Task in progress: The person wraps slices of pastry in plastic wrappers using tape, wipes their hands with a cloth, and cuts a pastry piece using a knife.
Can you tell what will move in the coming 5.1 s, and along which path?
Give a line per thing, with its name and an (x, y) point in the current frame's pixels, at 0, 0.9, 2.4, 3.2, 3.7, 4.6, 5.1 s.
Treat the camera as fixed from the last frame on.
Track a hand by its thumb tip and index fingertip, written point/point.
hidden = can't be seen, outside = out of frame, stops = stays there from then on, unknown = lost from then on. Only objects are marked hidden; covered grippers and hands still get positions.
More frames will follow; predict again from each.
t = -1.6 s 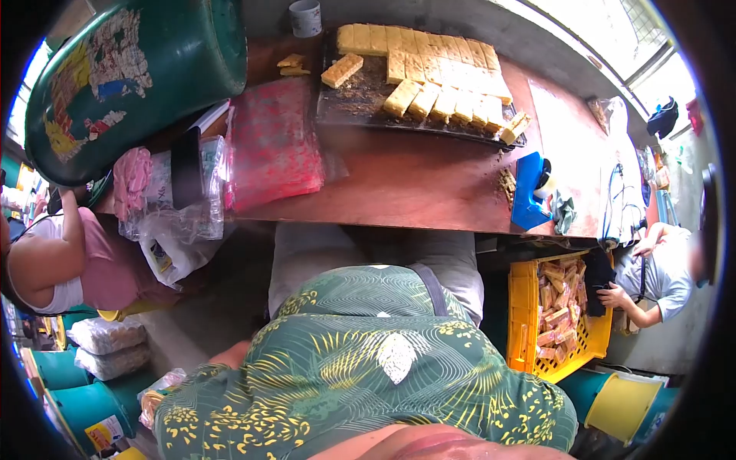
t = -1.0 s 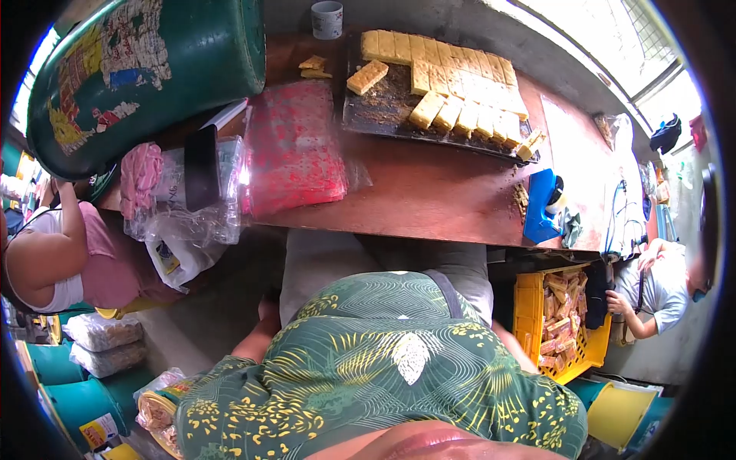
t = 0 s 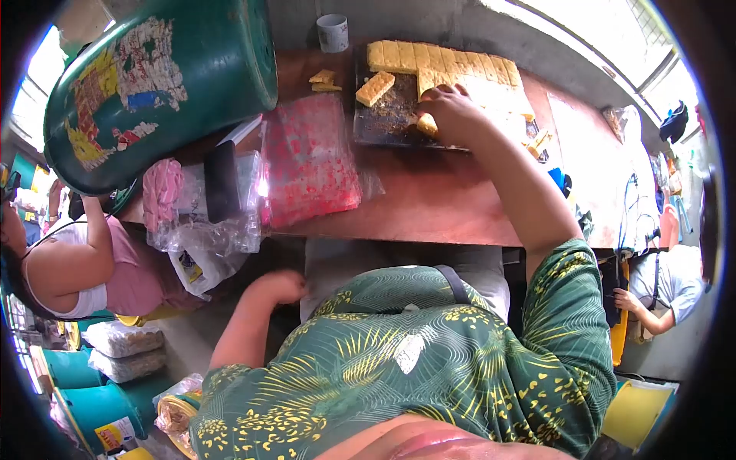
yellow pastry slice: (428, 123) (498, 179) (440, 194) (448, 220) (442, 218) (439, 214) (435, 216)
clear red-printed plastic wrapper: hidden (309, 144) (436, 202) (453, 214) (449, 217) (443, 210) (439, 217)
left hand: (307, 294)/(304, 284) (304, 146)/(307, 148) (412, 184)/(405, 163) (444, 210)/(462, 167) (428, 224)/(442, 177) (417, 209)/(416, 197) (402, 204)/(395, 203)
right hand: (438, 131)/(419, 114) (512, 179)/(493, 170) (447, 258)/(445, 243) (464, 217)/(472, 207) (457, 221)/(464, 208) (464, 214)/(462, 204) (467, 220)/(473, 212)

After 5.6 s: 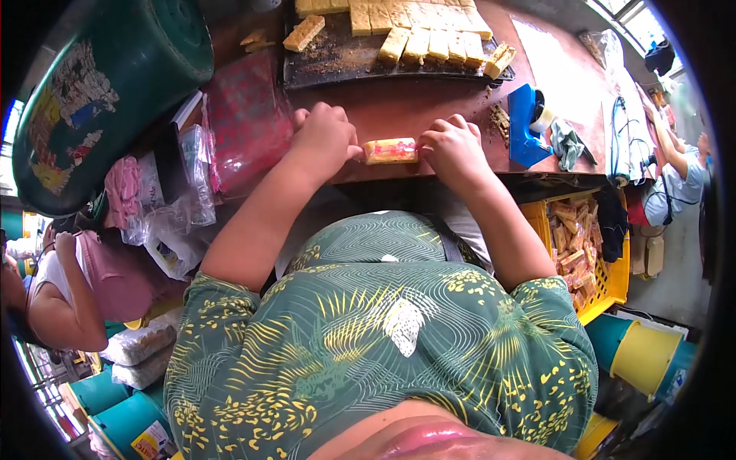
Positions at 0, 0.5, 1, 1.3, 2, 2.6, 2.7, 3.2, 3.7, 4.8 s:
yellow pastry slice: (390, 151) (416, 126) (415, 151) (416, 151) (414, 146) (423, 161) (425, 163) (425, 163) (412, 159) hidden
clear red-printed plastic wrapper: (392, 151) (418, 126) (417, 152) (418, 152) (415, 147) (424, 162) (427, 163) (426, 163) (412, 158) hidden
left hand: (352, 150)/(350, 148) (401, 135)/(404, 119) (412, 174)/(409, 127) (414, 173)/(412, 129) (404, 168)/(411, 128) (403, 166)/(404, 143) (407, 169)/(407, 146) (408, 174)/(406, 152) (411, 180)/(405, 156) (405, 173)/(404, 163)
right hand: (428, 147)/(423, 147) (435, 153)/(446, 121) (528, 135)/(539, 123) (540, 126)/(532, 135) (415, 180)/(414, 161) (564, 134)/(565, 131) (554, 134)/(542, 138) (542, 162)/(544, 173) (408, 166)/(428, 163) (517, 350)/(501, 323)

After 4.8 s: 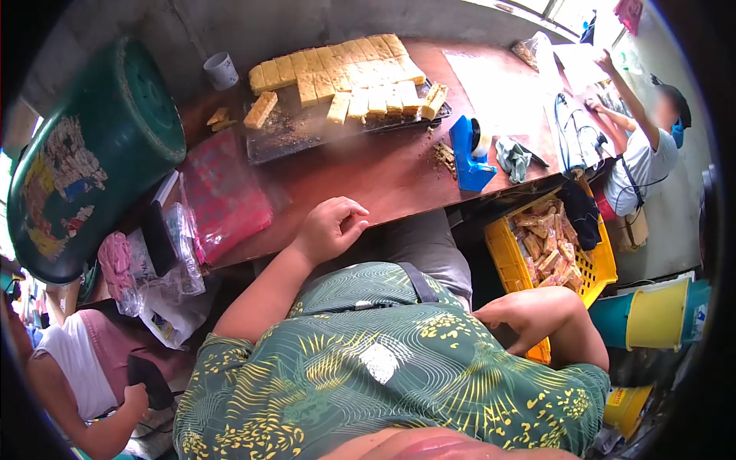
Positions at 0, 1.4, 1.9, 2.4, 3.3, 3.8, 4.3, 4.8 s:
left hand: (363, 224)/(361, 216) (363, 225)/(363, 220) (364, 225)/(364, 220) (366, 227)/(364, 221) (365, 227)/(364, 222) (359, 225)/(360, 220) (240, 194)/(227, 194) (235, 193)/(227, 191)
right hand: (498, 353)/(475, 335) (491, 326)/(488, 317) (500, 285)/(502, 278) (489, 343)/(466, 319) (488, 291)/(468, 280) (438, 233)/(425, 202) (345, 123)/(331, 110) (326, 121)/(306, 104)

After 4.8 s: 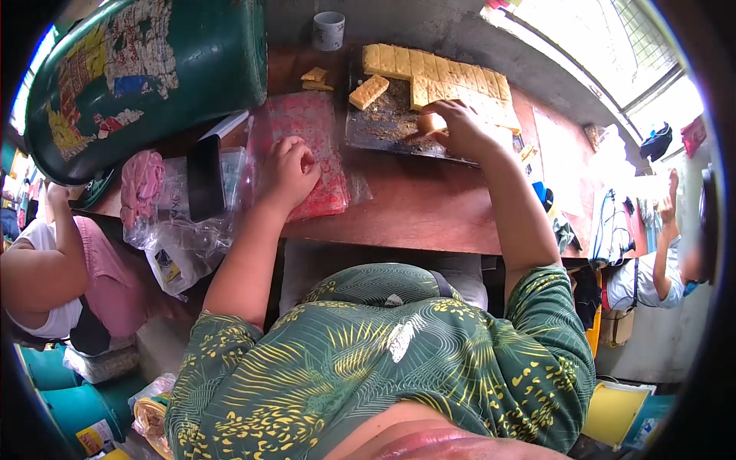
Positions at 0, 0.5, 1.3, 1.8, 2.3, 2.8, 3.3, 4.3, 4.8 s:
yellow pastry slice: (430, 122) (453, 141) (489, 206) (499, 204) (518, 196) (510, 218) (505, 218) (463, 236) (482, 264)
clear red-printed plastic wrapper: (299, 152) (299, 152) (299, 152) (299, 152) (305, 152) (302, 150) (307, 156) (417, 208) (431, 219)
left hand: (314, 164)/(306, 159) (315, 160)/(307, 157) (475, 195)/(469, 193) (525, 166)/(528, 156) (321, 154)/(307, 147) (303, 158)/(294, 163) (297, 133)/(300, 132) (407, 242)/(396, 198) (410, 227)/(398, 192)
right hand: (435, 136)/(423, 110) (445, 154)/(458, 135) (468, 209)/(485, 193) (475, 202)/(492, 184) (512, 193)/(519, 175) (489, 210)/(499, 187) (476, 211)/(488, 192) (428, 222)/(438, 200) (461, 261)/(470, 231)

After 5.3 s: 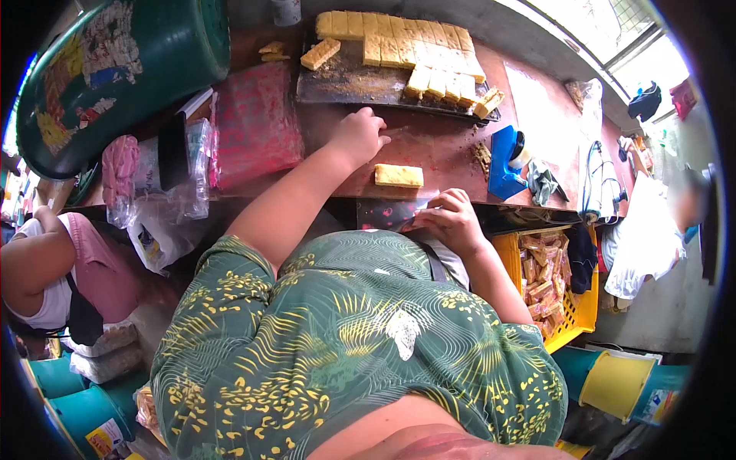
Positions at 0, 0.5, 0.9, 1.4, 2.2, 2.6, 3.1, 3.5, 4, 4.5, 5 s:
yellow pastry slice: (398, 176) (398, 176) (407, 172) (400, 172) (391, 167) (397, 163) (407, 159) (430, 159) (437, 167) stops
clear red-printed plastic wrapper: (396, 190) (411, 164) (409, 175) (401, 175) (395, 173) (396, 171) (397, 165) (411, 163) (411, 173) stops
left hand: (386, 136)/(379, 129) (404, 170)/(417, 138) (393, 176)/(402, 144) (363, 169)/(370, 171) (361, 169)/(350, 168) (357, 177)/(359, 173) (379, 180)/(372, 155) (396, 167)/(399, 143) (406, 198)/(406, 152) stops
right hand: (420, 224)/(417, 215) (420, 173)/(425, 151) (417, 180)/(422, 170) (432, 170)/(429, 167) (421, 182)/(431, 176) (427, 190)/(419, 181) (405, 202)/(415, 176) (415, 195)/(415, 177) (529, 174)/(539, 162) (515, 169)/(515, 170) (514, 172)/(514, 172)

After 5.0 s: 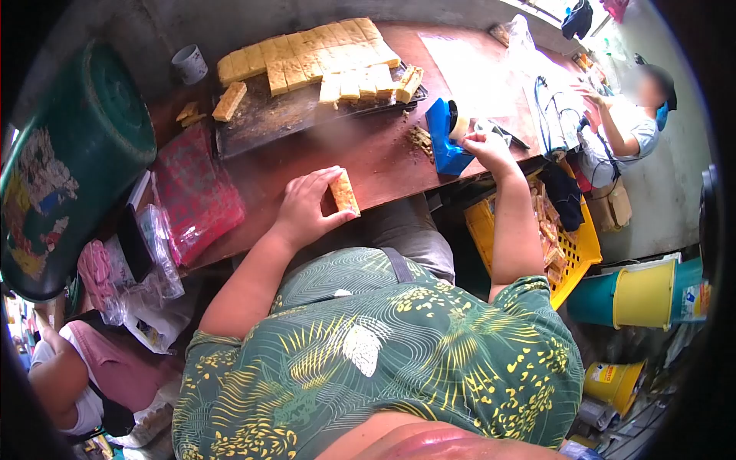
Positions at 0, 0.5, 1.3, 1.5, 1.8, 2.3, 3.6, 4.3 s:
right hand: (460, 143)/(461, 142) (459, 142)/(459, 140) (462, 142)/(464, 124) (463, 145)/(459, 133) (462, 145)/(458, 135) (460, 142)/(455, 133) (458, 142)/(457, 143) (471, 176)/(474, 174)

